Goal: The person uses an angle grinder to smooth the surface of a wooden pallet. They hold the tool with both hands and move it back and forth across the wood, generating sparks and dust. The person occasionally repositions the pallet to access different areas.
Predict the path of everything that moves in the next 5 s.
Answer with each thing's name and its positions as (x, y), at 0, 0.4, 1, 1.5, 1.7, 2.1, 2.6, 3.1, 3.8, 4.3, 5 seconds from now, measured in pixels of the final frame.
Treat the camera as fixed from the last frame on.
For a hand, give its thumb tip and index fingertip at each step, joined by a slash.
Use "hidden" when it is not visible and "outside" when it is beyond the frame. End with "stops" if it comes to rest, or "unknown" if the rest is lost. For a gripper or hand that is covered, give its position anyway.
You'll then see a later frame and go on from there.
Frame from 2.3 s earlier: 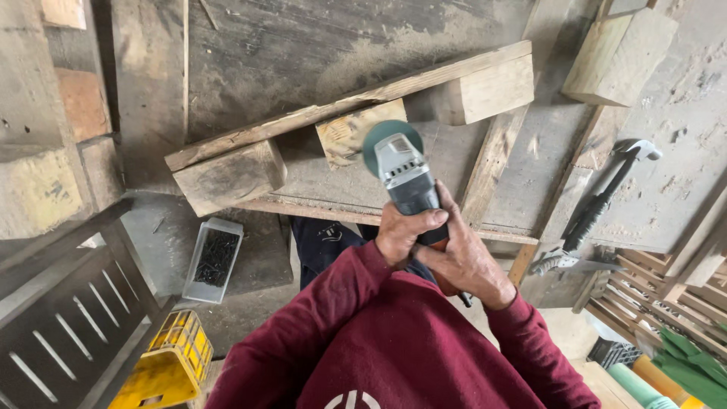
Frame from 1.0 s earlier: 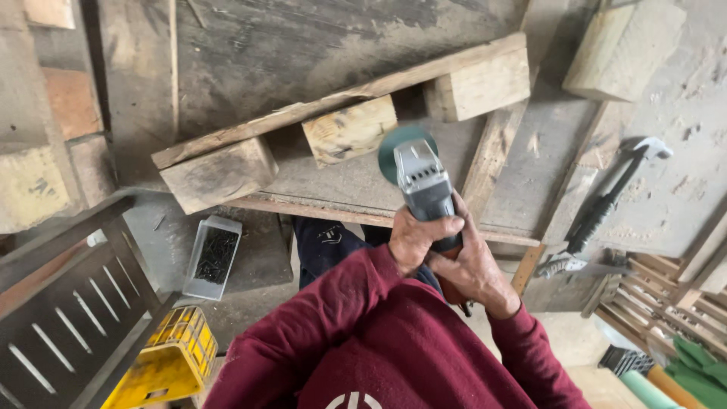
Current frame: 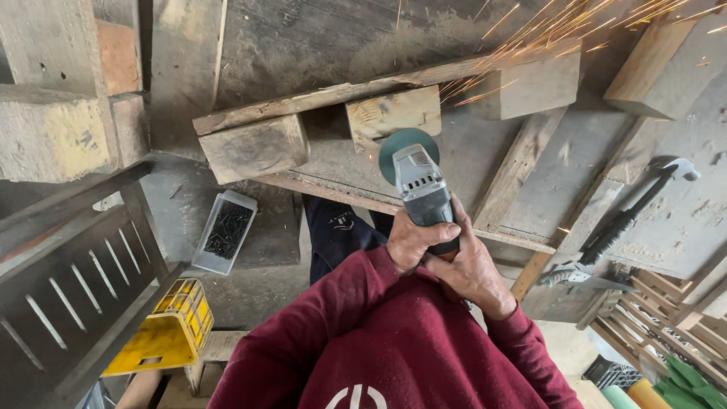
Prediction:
angle grinder with green disc: (425, 199) (461, 188) (398, 190) (328, 205) (332, 193) (337, 183) (341, 201) (336, 182) (335, 178) (339, 200) (356, 222)
left hand: (453, 229)/(451, 206) (482, 227)/(483, 208) (425, 223)/(428, 207) (363, 228)/(362, 221) (364, 218)/(359, 207) (374, 209)/(373, 206) (373, 211)/(368, 204) (372, 212)/(367, 205) (371, 212)/(367, 206) (371, 217)/(367, 209) (386, 240)/(382, 229)
right hand: (426, 259)/(455, 193) (452, 252)/(482, 190) (395, 254)/(416, 185) (352, 272)/(357, 212) (358, 261)/(364, 196) (362, 250)/(351, 212) (365, 257)/(356, 206) (362, 248)/(355, 208) (363, 249)/(354, 204) (364, 260)/(355, 200) (379, 278)/(373, 221)

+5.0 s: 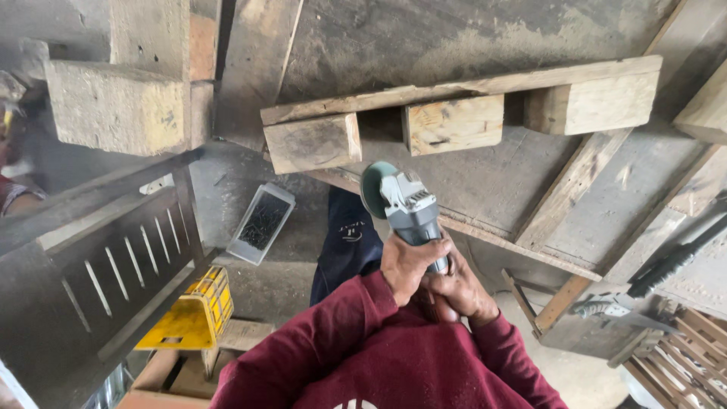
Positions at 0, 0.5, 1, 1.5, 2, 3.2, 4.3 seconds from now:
angle grinder with green disc: (413, 218) (402, 201) (401, 200) (401, 170) (487, 223) (514, 147) (510, 183)
left hand: (446, 240)/(440, 229) (434, 227)/(429, 214) (433, 230)/(429, 221) (434, 203)/(430, 195) (504, 268)/(508, 241) (536, 180)/(530, 173) (529, 220)/(523, 209)
right hand: (429, 277)/(427, 220) (414, 262)/(414, 209) (412, 265)/(410, 214) (415, 239)/(415, 183) (467, 298)/(499, 232) (486, 216)/(534, 174) (479, 247)/(534, 203)

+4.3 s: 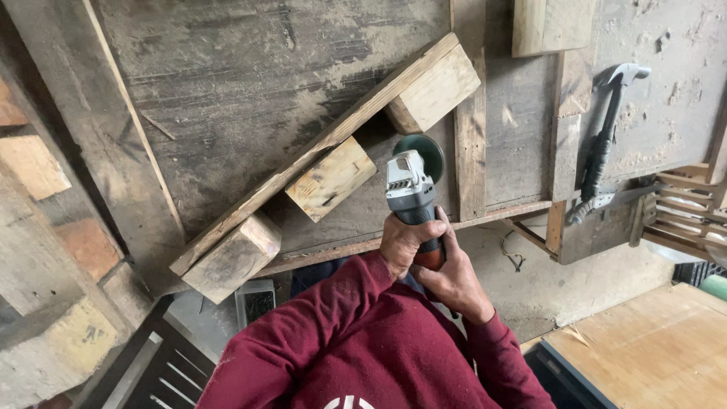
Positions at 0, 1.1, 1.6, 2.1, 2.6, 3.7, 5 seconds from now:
angle grinder with green disc: (411, 198) (414, 182) (449, 207) (442, 234) (343, 271) (259, 297) (229, 297)
left hand: (441, 224)/(436, 211) (444, 205)/(439, 192) (482, 238)/(474, 224) (480, 269)/(478, 237) (381, 297)/(373, 276) (286, 320)/(292, 303) (254, 314)/(263, 291)
right hand: (416, 266)/(441, 202) (425, 254)/(446, 185) (456, 282)/(480, 218) (471, 299)/(472, 224) (388, 334)/(369, 258) (310, 362)/(301, 283) (278, 362)/(261, 284)

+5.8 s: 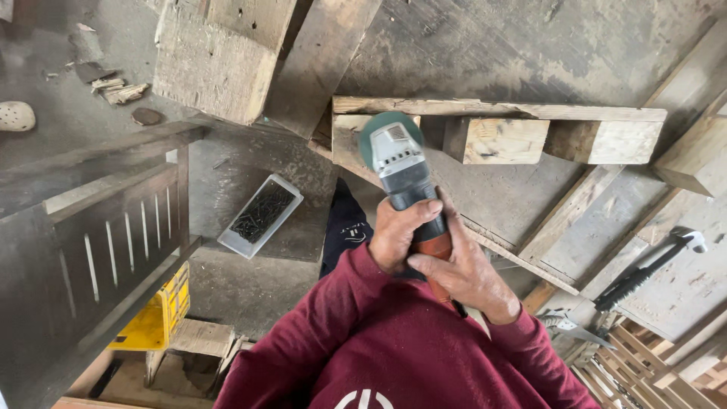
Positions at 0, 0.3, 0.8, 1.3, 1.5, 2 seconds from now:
angle grinder with green disc: (406, 174) (403, 176) (425, 199) (423, 189) (422, 199) (423, 189)
left hand: (436, 205)/(439, 197) (433, 204)/(436, 196) (457, 224)/(457, 213) (456, 218)/(455, 211) (455, 224)/(455, 213) (451, 218)/(451, 212)
right hand: (413, 260)/(439, 190) (413, 261)/(438, 188) (430, 281)/(447, 214) (431, 270)/(443, 216) (429, 276)/(440, 216) (429, 277)/(429, 251)

